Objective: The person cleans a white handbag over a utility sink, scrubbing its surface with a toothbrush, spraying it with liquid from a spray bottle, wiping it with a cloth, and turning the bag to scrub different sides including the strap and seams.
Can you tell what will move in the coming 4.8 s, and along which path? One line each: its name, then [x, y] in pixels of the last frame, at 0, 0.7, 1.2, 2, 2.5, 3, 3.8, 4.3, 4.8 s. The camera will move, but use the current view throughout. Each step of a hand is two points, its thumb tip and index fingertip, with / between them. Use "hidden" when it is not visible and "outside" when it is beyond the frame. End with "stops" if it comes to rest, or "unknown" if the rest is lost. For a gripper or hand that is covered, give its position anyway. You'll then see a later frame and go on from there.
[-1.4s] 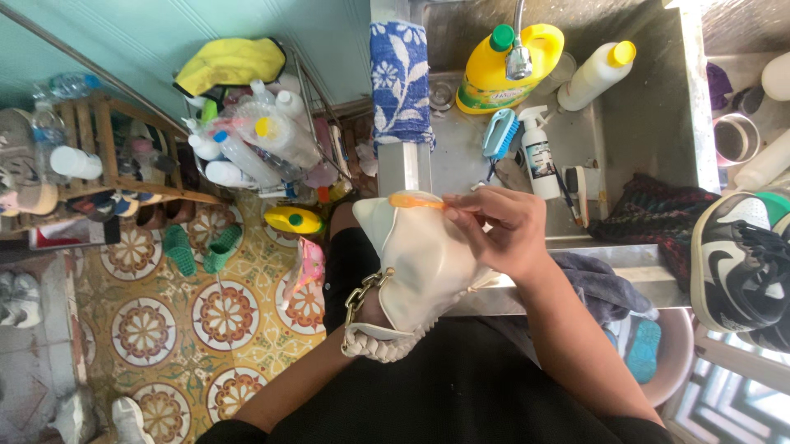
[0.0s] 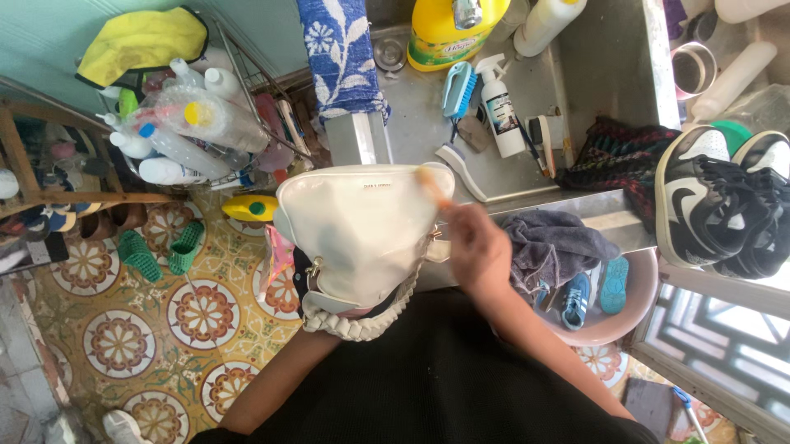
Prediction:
orange toothbrush: [441, 201] [378, 217] [389, 233] [442, 243] [453, 208] [480, 207] [442, 239] [401, 252] [400, 254]
right hand: [444, 221]/[445, 216] [410, 227]/[401, 222] [424, 231]/[417, 229] [472, 241]/[470, 236] [470, 225]/[463, 214] [485, 225]/[484, 219] [450, 260]/[445, 258] [429, 257]/[421, 258] [425, 252]/[422, 252]

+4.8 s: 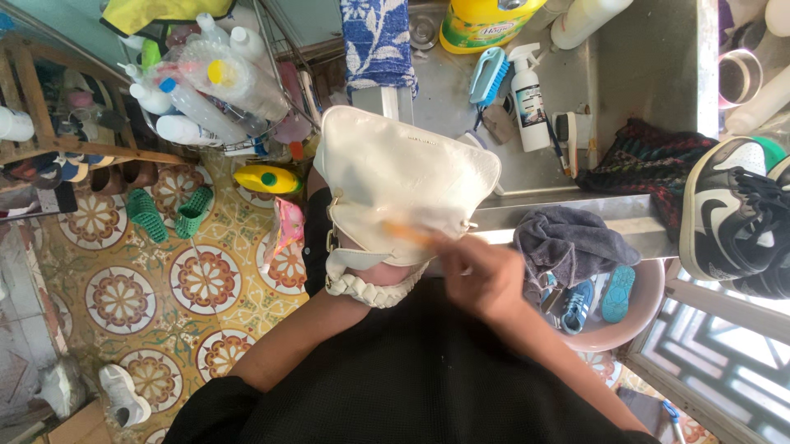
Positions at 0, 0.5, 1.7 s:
white handbag: hidden [399, 193] [394, 177]
orange toothbrush: [420, 238] [421, 238] [499, 193]
right hand: [446, 239]/[443, 238] [450, 234]/[443, 231] [501, 215]/[505, 212]

